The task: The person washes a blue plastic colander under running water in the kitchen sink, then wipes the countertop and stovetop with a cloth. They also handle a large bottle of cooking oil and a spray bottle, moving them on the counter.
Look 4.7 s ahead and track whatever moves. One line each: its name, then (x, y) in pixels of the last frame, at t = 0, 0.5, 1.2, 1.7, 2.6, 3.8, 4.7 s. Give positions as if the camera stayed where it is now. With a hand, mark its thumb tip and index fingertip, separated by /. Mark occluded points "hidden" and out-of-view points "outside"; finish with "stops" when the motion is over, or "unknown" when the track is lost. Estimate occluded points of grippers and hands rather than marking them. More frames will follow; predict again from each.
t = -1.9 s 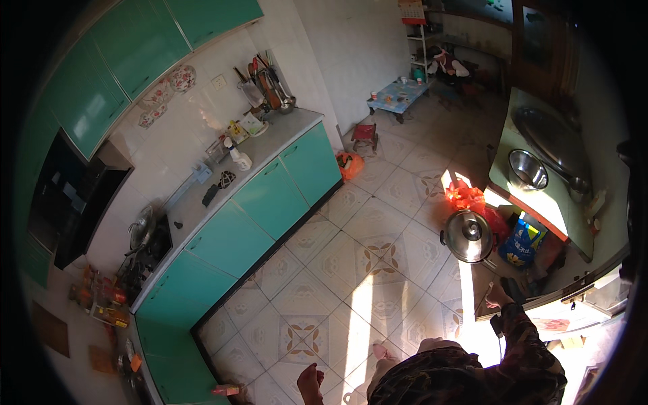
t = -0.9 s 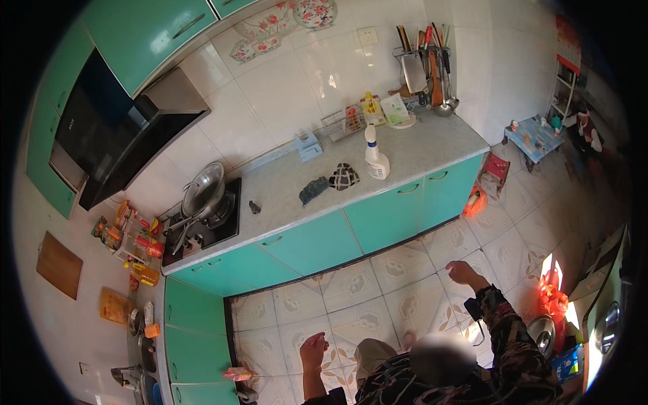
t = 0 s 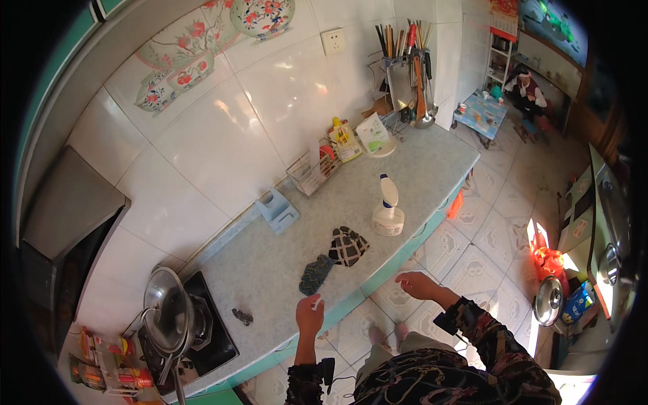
dark blue-grey scouring cloth: (316, 274) (318, 270) (318, 271) (286, 294) (275, 308) (290, 296) (275, 280)
left hand: (323, 303)/(318, 297) (318, 284)/(309, 270) (326, 284)/(311, 271) (285, 303)/(281, 292) (271, 312)/(268, 305) (296, 302)/(286, 287) (296, 281)/(278, 271)
right hand: (404, 285)/(398, 282) (389, 275)/(384, 274) (370, 262)/(362, 254) (359, 255)/(352, 249) (322, 280)/(310, 273) (408, 292)/(399, 284) (364, 260)/(358, 251)

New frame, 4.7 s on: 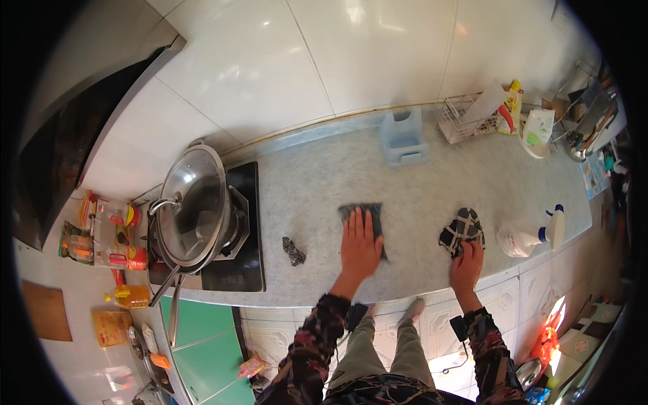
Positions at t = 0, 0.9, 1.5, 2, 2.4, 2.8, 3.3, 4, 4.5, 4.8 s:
dark blue-grey scouring cloth: (361, 228) (294, 264) (288, 288) (330, 240) (284, 231) (308, 199) (275, 197) (317, 193) (278, 247) (280, 284)
small steel wool scrubber: (294, 251) (277, 233) (268, 160) stops
left hand: (381, 237)/(367, 213) (311, 269)/(290, 254) (308, 292)/(288, 274) (346, 251)/(330, 229) (301, 233)/(277, 224) (319, 209)/(305, 190) (287, 209)/(272, 193) (338, 202)/(321, 183) (293, 257)/(274, 239) (294, 294)/(277, 274)

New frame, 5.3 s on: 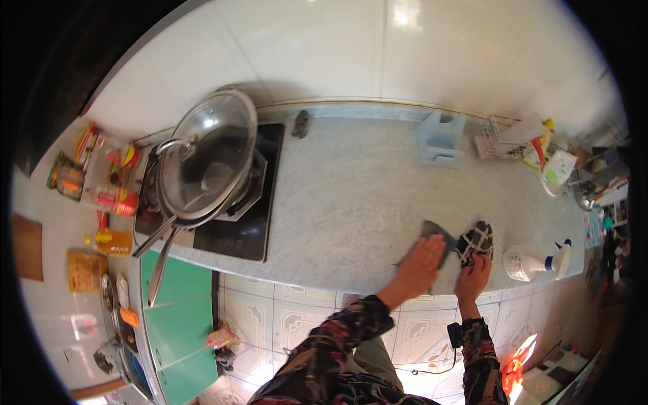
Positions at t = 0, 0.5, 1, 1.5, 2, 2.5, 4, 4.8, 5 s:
dark blue-grey scouring cloth: (433, 245) (295, 263) (247, 263) (169, 242) (202, 250) (157, 237) (140, 283) (136, 300) (131, 298)
left hand: (433, 270)/(437, 241) (314, 271)/(293, 252) (259, 271)/(247, 258) (174, 244)/(167, 238) (206, 256)/(199, 246) (161, 240)/(156, 233) (135, 281)/(136, 272) (131, 299)/(133, 289) (126, 296)/(128, 285)
right hand: (473, 267)/(476, 254) (477, 260)/(479, 248) (485, 268)/(487, 252) (400, 325)/(393, 311) (342, 316)/(333, 309) (317, 328)/(308, 320) (171, 283)/(165, 280) (117, 237)/(115, 229) (118, 238)/(118, 234)

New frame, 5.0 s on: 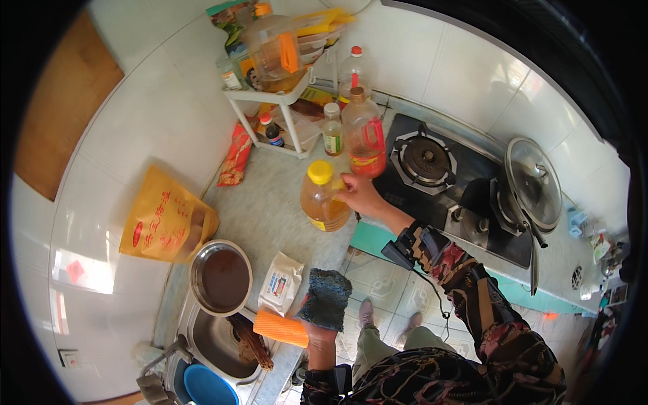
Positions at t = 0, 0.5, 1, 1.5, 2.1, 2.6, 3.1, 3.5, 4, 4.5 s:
dark blue-grey scouring cloth: (326, 299) (342, 299) (458, 305) (523, 302) (555, 265) (569, 281) (578, 320) (582, 287) (582, 261) (581, 259)
cooking oil bottle with yellow cap: (325, 198) (392, 260) (525, 310) (574, 287) (572, 261) stops
left hand: (307, 295)/(319, 277) (327, 294)/(340, 279) (457, 295)/(464, 300) (524, 288)/(533, 286) (554, 250)/(559, 254) (570, 264)/(574, 276) (562, 287)/(559, 287) (574, 270)/(583, 245) stops
right hand: (336, 195)/(335, 188) (400, 275)/(394, 259) (525, 326)/(528, 312) (574, 297)/(577, 286) (577, 269)/(577, 258) (578, 293)/(575, 286) (582, 320)/(580, 313) (586, 283)/(586, 279) (584, 259)/(585, 255) (582, 257)/(582, 253)

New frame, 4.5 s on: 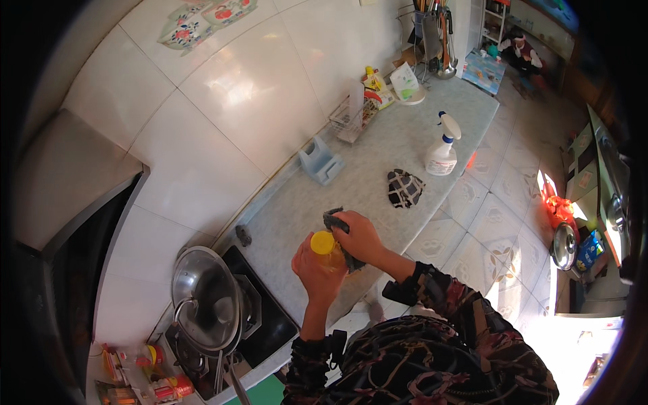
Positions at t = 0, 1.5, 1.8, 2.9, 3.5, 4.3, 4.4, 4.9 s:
dark blue-grey scouring cloth: (342, 233) (385, 244) (410, 248) (480, 301) (482, 307) (481, 303) (481, 300) (485, 292)
left hand: (344, 260)/(317, 234) (320, 265)/(306, 231) (313, 284)/(295, 265) (311, 286)/(305, 276) (311, 290)/(303, 278) (318, 303)/(310, 290) (319, 304)/(312, 291) (326, 302)/(322, 289)
right hand: (338, 233)/(336, 220) (377, 240)/(375, 231) (404, 246)/(402, 235) (481, 290)/(484, 289) (483, 299)/(485, 299) (480, 291)/(483, 288) (479, 289)/(482, 287) (484, 282)/(486, 278)

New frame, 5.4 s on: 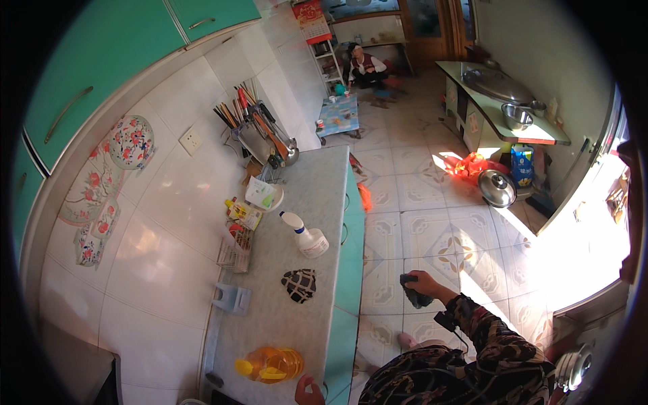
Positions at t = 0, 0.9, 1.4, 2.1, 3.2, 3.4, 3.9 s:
dark blue-grey scouring cloth: (415, 290) (332, 353) (323, 338) (346, 226) (371, 116) (374, 110) (364, 113)
white spray bottle: (309, 239) (309, 239) (306, 240) (412, 164) (425, 87) (416, 79) (390, 70)
left hand: (313, 383)/(307, 376) (339, 355)/(324, 346) (330, 339)/(315, 332) (352, 227)/(340, 220) (373, 117)/(368, 117) (376, 109)/(370, 110) (365, 111)/(359, 114)
right hand: (405, 286)/(405, 281) (338, 268)/(335, 253) (292, 241)/(292, 219) (404, 159)/(404, 152) (423, 85)/(422, 84) (412, 77)/(412, 76) (386, 67)/(386, 67)

